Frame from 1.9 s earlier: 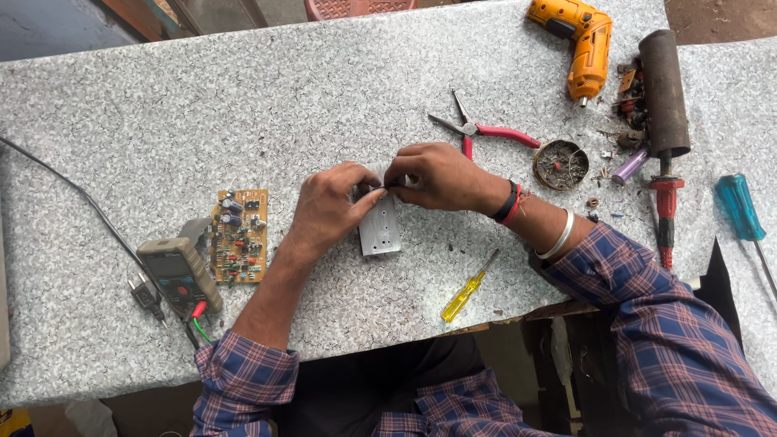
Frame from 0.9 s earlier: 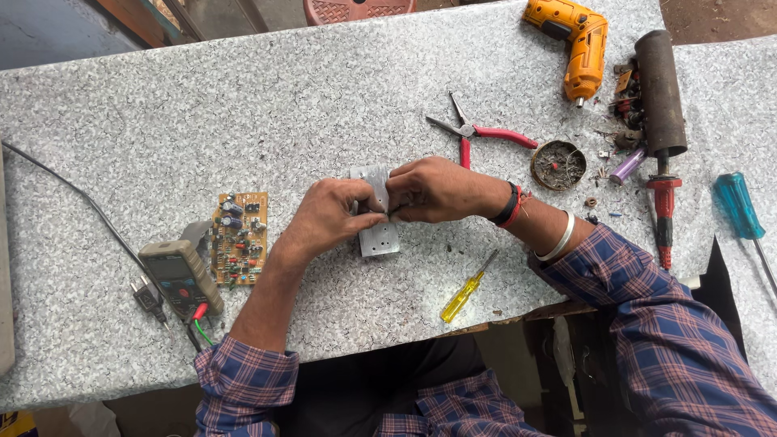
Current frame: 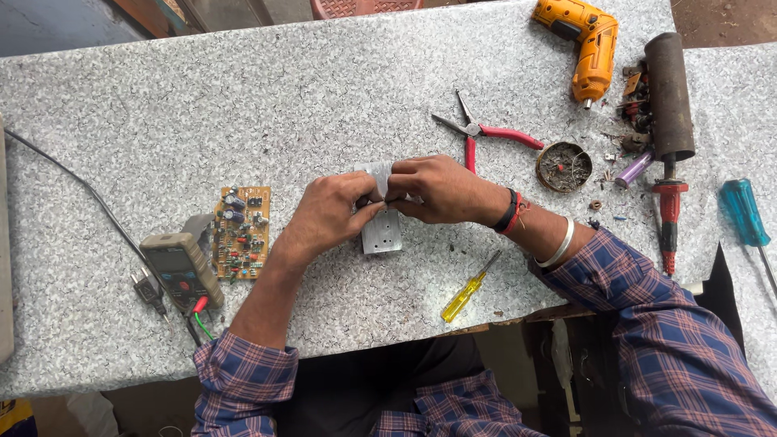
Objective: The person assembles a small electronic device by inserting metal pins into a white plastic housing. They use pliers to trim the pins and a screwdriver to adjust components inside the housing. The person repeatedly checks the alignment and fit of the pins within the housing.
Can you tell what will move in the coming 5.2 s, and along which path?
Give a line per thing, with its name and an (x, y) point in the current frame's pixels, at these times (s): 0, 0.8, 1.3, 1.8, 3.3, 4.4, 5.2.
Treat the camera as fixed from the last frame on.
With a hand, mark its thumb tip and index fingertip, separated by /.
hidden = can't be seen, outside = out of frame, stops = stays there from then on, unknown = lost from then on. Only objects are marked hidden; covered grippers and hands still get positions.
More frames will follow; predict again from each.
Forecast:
silver aluminium plate with holes: (379, 209) (382, 179) (383, 183) (377, 171) stops
small dark metal blade: (388, 202) (387, 198) (389, 213) (390, 211) (388, 175) hidden hidden
left hand: (382, 209)/(373, 200) (382, 206)/(368, 196) (382, 222)/(370, 213) (379, 222)/(369, 214) (372, 183)/(362, 142) stops
right hand: (396, 209)/(399, 199) (400, 203)/(392, 192) (402, 221)/(390, 206) (401, 223)/(396, 208) (396, 190)/(386, 174) (395, 185)/(392, 174) (398, 193)/(390, 183)

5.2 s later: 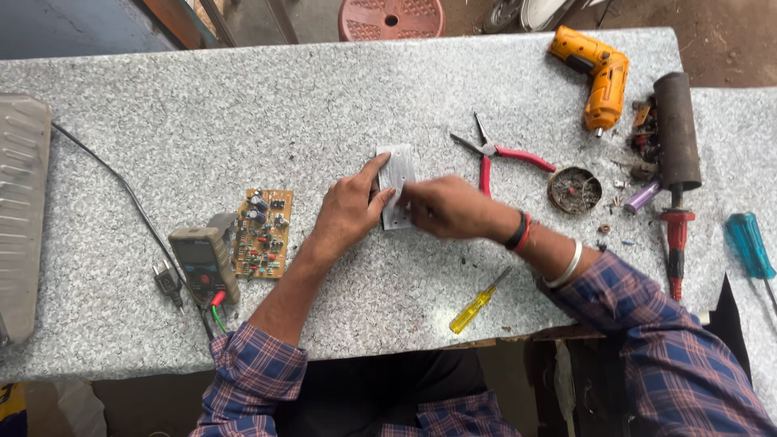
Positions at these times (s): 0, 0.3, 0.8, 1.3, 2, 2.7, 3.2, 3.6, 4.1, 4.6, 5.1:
silver aluminium plate with holes: (396, 187) (396, 187) (401, 188) (398, 188) (398, 188) (398, 188) (402, 174) (411, 161) (413, 179) (409, 180) (406, 180)
small dark metal blade: hidden hidden (422, 159) (416, 169) (405, 175) (381, 163) (366, 149) (360, 146) (404, 178) (407, 181) (422, 158)
left hand: (392, 194)/(383, 155) (392, 190)/(384, 151) (396, 196)/(387, 154) (409, 197)/(402, 156) (406, 196)/(392, 165) (387, 181)/(368, 163) (375, 165)/(350, 145) (372, 159)/(344, 142) (405, 200)/(390, 171) (409, 202)/(395, 173) (401, 192)/(393, 186)
right hand: (413, 206)/(405, 196) (414, 218)/(405, 207) (434, 162)/(424, 146) (427, 174)/(418, 155) (418, 186)/(402, 157) (417, 203)/(405, 149) (417, 208)/(402, 146) (443, 145)/(430, 148) (430, 171)/(426, 162) (437, 193)/(415, 161) (424, 171)/(416, 145)

